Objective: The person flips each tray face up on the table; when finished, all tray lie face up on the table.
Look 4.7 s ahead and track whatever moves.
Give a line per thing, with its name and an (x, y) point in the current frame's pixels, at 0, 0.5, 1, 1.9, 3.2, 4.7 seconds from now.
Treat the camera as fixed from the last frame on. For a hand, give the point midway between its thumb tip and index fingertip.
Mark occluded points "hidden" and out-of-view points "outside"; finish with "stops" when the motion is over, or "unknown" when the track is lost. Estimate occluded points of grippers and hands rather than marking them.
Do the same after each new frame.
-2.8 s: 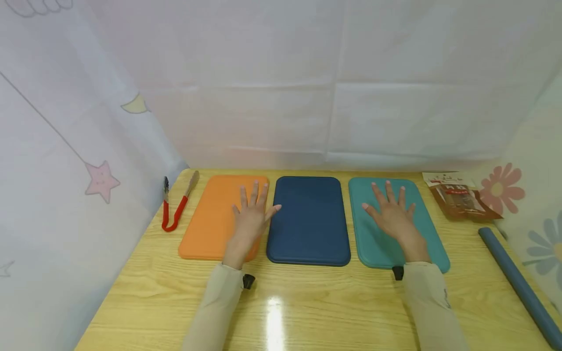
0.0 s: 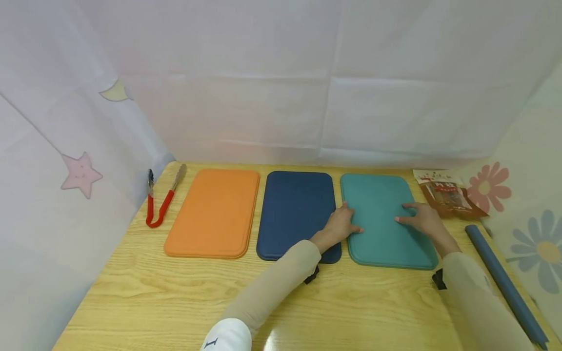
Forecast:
teal tray: (385, 218) (385, 218) (389, 218) (391, 216) (394, 213) (383, 200)
left hand: (353, 221) (353, 221) (353, 221) (353, 219) (363, 246) (367, 242)
right hand: (393, 212) (399, 206) (410, 205) (419, 198) (423, 188) (400, 160)

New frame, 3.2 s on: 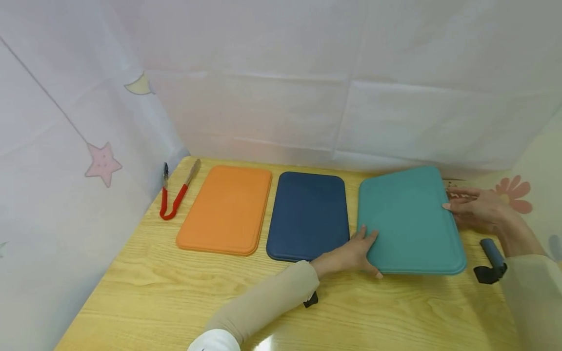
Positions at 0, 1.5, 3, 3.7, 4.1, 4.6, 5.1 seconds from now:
teal tray: (407, 220) (398, 206) (390, 194) (384, 202) (386, 214) (392, 220) (399, 228)
left hand: (373, 251) (379, 247) (392, 227) (382, 215) (373, 201) (362, 201) (355, 224)
right hand: (439, 197) (417, 166) (376, 221) (380, 222) (387, 228) (406, 226) (425, 225)

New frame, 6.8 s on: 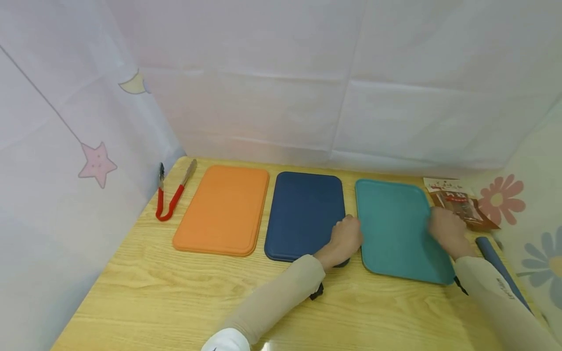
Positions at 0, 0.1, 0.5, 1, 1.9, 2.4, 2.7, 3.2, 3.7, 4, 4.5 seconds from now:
navy blue tray: (307, 216) (307, 216) (307, 216) (308, 217) (311, 211) (311, 209) (312, 209) (314, 209) (318, 209) (322, 207) (323, 203)
left hand: (350, 234) (344, 225) (296, 206) (277, 212) (276, 209) (277, 209) (280, 215) (282, 240) (289, 257) (292, 257) (303, 246)
right hand: (423, 215) (408, 211) (355, 205) (326, 211) (347, 195) (342, 189) (339, 185) (336, 179) (334, 174) (335, 168) (329, 164)

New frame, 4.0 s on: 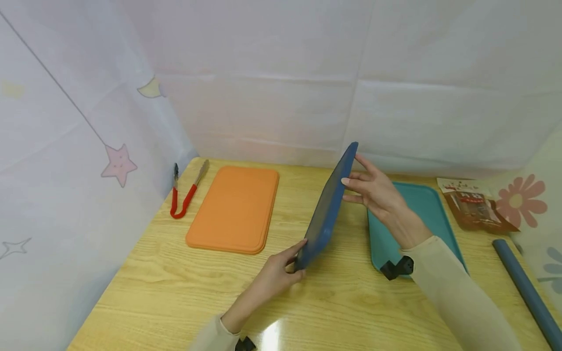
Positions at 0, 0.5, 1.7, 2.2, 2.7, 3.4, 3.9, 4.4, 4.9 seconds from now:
navy blue tray: (328, 206) (329, 202) (316, 205) (316, 213) (317, 222) (321, 221) stops
left hand: (299, 256) (310, 244) (293, 221) (278, 205) (276, 200) (276, 209) (277, 210) (271, 205) (226, 201)
right hand: (342, 167) (337, 164) (330, 216) (336, 219) (344, 218) (351, 210) (352, 207) (338, 195) (271, 198)

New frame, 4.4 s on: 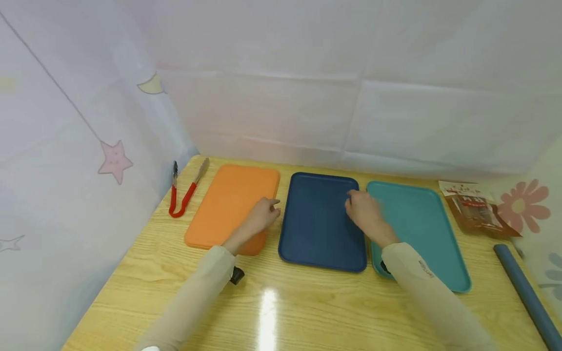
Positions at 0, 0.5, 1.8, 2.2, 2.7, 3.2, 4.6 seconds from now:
orange tray: (234, 207) (234, 207) (237, 204) (240, 206) (243, 204) (245, 200) (245, 197)
left hand: (271, 206) (226, 200) (207, 200) (209, 209) (204, 237) (205, 244) (220, 225)
right hand: (339, 197) (271, 198) (264, 190) (266, 185) (265, 180) (266, 173) (253, 158)

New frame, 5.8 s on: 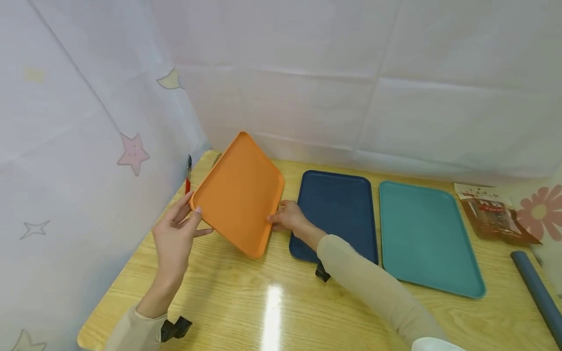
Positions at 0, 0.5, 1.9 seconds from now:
orange tray: (241, 195) (244, 195) (247, 206)
left hand: (189, 200) (196, 182) (205, 199)

